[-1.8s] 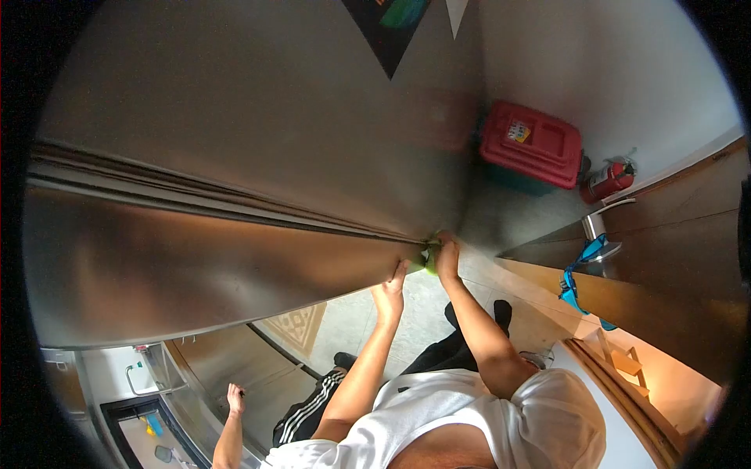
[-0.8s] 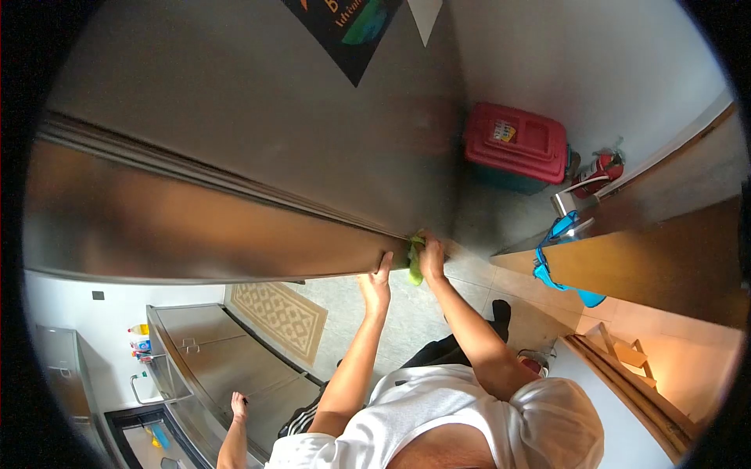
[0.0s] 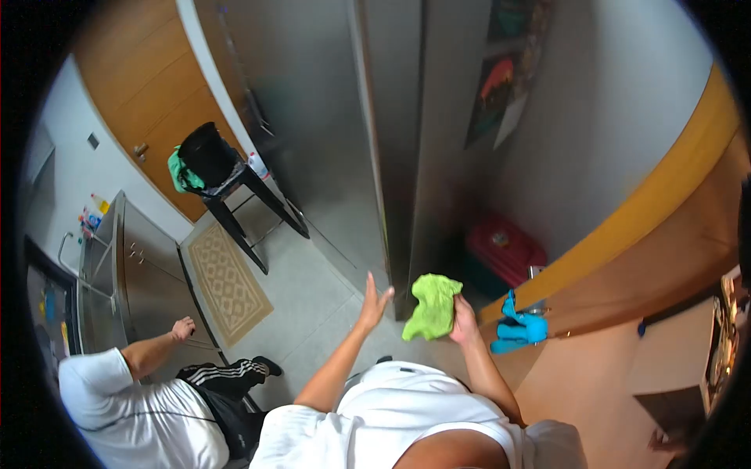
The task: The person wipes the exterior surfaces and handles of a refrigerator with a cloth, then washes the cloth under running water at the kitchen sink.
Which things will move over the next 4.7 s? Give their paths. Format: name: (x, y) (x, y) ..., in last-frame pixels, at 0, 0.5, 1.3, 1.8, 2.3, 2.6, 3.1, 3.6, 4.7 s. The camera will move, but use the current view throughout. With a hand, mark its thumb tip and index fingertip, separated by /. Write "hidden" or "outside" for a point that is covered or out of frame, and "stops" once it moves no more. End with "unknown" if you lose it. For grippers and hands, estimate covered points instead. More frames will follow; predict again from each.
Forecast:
lime green cloth: (433, 306) (486, 64) (408, 241) outside (484, 70) (507, 151) (433, 319) (430, 360) (65, 299)
left hand: (393, 291)/(367, 274) (374, 276)/(359, 259) (362, 249)/(360, 222) (369, 256)/(359, 224) (370, 315)/(357, 279) (372, 331)/(349, 293) (357, 338)/(343, 298) (379, 376)/(374, 335) (62, 338)/(49, 225)
right hand: (452, 293)/(443, 284) (527, 74)/(516, 30) (378, 263)/(402, 238) outside unknown

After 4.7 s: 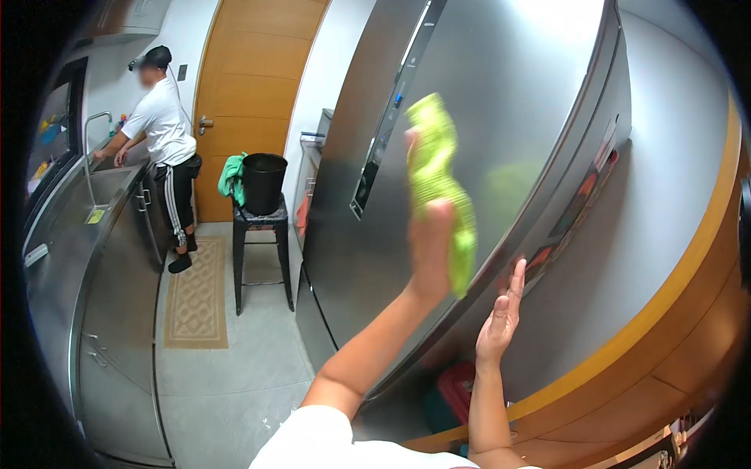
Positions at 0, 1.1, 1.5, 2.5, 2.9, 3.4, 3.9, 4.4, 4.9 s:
lime green cloth: (440, 188) (467, 50) (512, 38) (358, 298) (460, 186) (398, 302) (368, 369) (358, 325) (385, 258)
left hand: (446, 196)/(416, 135) (478, 47)/(486, 31) (529, 25)/(531, 11) (360, 284)/(348, 280) (503, 195)/(481, 156) (419, 294)/(396, 281) (362, 352)/(355, 359) (365, 316)/(351, 308) (410, 270)/(402, 245)
right hand: (504, 296)/(519, 262) (475, 258)/(513, 245) (474, 257)/(515, 252) (465, 256)/(503, 245) (470, 270)/(509, 258) (461, 269)/(497, 251) (442, 295)/(474, 278) stops

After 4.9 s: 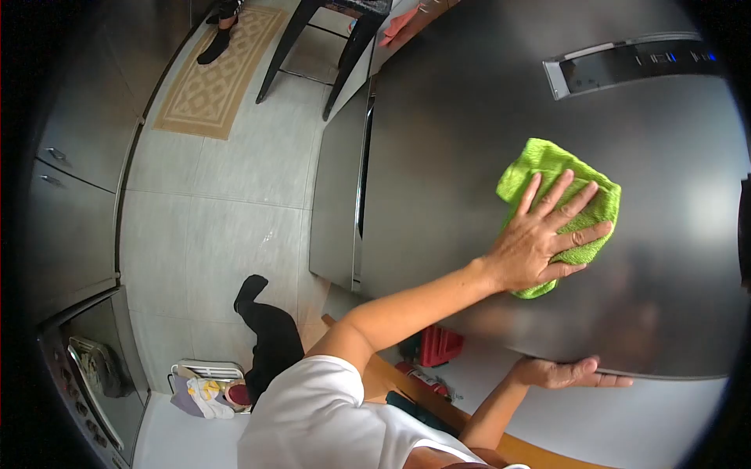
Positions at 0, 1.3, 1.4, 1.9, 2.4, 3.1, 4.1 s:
lime green cloth: (560, 211) (365, 209) (367, 249) (325, 328) (305, 309) (258, 237) (271, 106)
left hand: (584, 277)/(606, 228) (364, 188)/(368, 193) (365, 228)/(370, 234) (310, 302)/(338, 301) (292, 275)/(322, 277) (264, 201)/(275, 216) (285, 99)/(288, 107)
right hand: (600, 363)/(627, 369) (598, 364)/(623, 377) (593, 371)/(619, 380) (573, 390)/(609, 378) (326, 423)/(331, 413) (296, 365)/(305, 355) (269, 282)/(282, 279)

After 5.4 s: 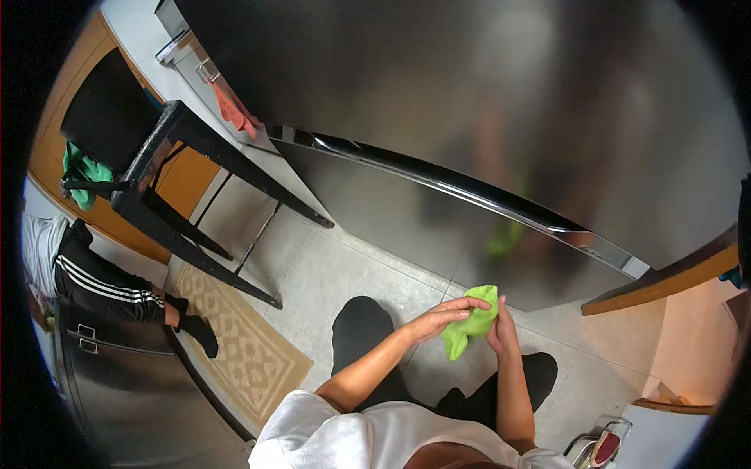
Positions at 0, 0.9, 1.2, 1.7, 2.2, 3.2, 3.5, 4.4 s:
lime green cloth: (471, 319) (504, 322) (511, 302) (449, 305) (527, 298) (602, 270) (613, 278) (626, 287)
left hand: (469, 316)/(488, 307) (464, 335)/(481, 309) (438, 288)/(436, 275) (407, 288)/(404, 275) (460, 270)/(468, 260) (566, 262)/(584, 252) (602, 272)/(618, 264) (613, 309)/(630, 297)
right hand: (501, 298)/(482, 291) (542, 324)/(552, 304) (557, 298)/(565, 274) (531, 314)/(533, 292) (596, 319)/(598, 303) (597, 264)/(602, 256) (624, 277)/(630, 270) (640, 295)/(647, 289)

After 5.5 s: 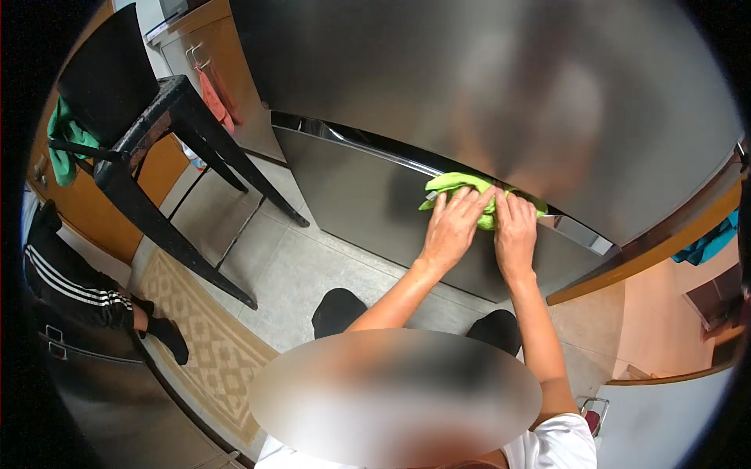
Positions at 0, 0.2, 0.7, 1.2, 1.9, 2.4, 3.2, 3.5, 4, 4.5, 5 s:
lime green cloth: (474, 198) (430, 182) (363, 159) (480, 209) (416, 194) (368, 177) (363, 169) (402, 187) (488, 224) (542, 267) (572, 272)
left hand: (478, 215)/(492, 187) (425, 196)/(433, 166) (358, 162)/(362, 140) (484, 212)/(493, 193) (333, 127)/(296, 123) (329, 125)/(295, 122) (326, 127)/(290, 121) stops
right hand: (500, 211)/(502, 190) (446, 193)/(447, 167) (373, 161)/(371, 143) (491, 210)/(502, 190) (406, 164)/(419, 162) (366, 148)/(369, 148) (340, 141)/(344, 141) (398, 157)/(399, 157) (499, 206)/(496, 186) (578, 260)/(590, 242) (592, 258)/(601, 249)

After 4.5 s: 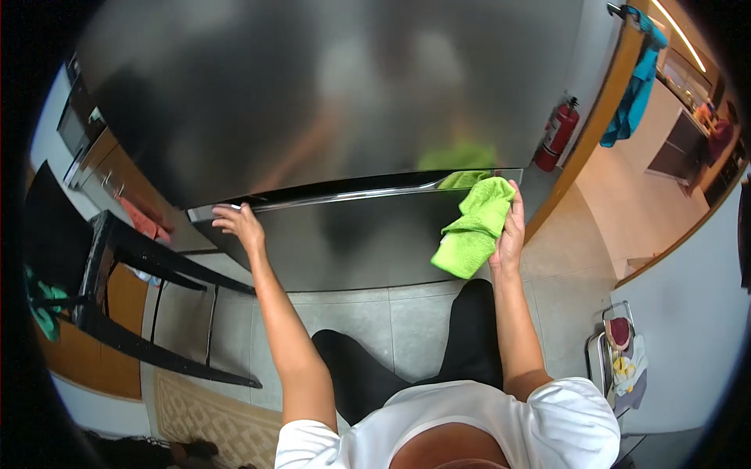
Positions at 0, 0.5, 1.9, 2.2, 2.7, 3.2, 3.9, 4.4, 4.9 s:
lime green cloth: (475, 226) (506, 217) (506, 200) (507, 192) (517, 199) (446, 207) (384, 215) (439, 206) (268, 220)
left hand: (242, 203)/(215, 209) (240, 203)/(213, 210) (240, 202)/(215, 209) (244, 198)/(218, 211) (366, 196)/(312, 202) (359, 203)/(314, 198) (326, 229)/(297, 210) (279, 279)/(261, 270) unknown
right hand: (504, 203)/(508, 182) (517, 194)/(522, 183) (527, 179)/(530, 174) (522, 186)/(529, 170) (520, 182)/(514, 173) (410, 215)/(416, 188) (373, 231)/(364, 220) (424, 224)/(421, 193) (264, 223)/(238, 206)

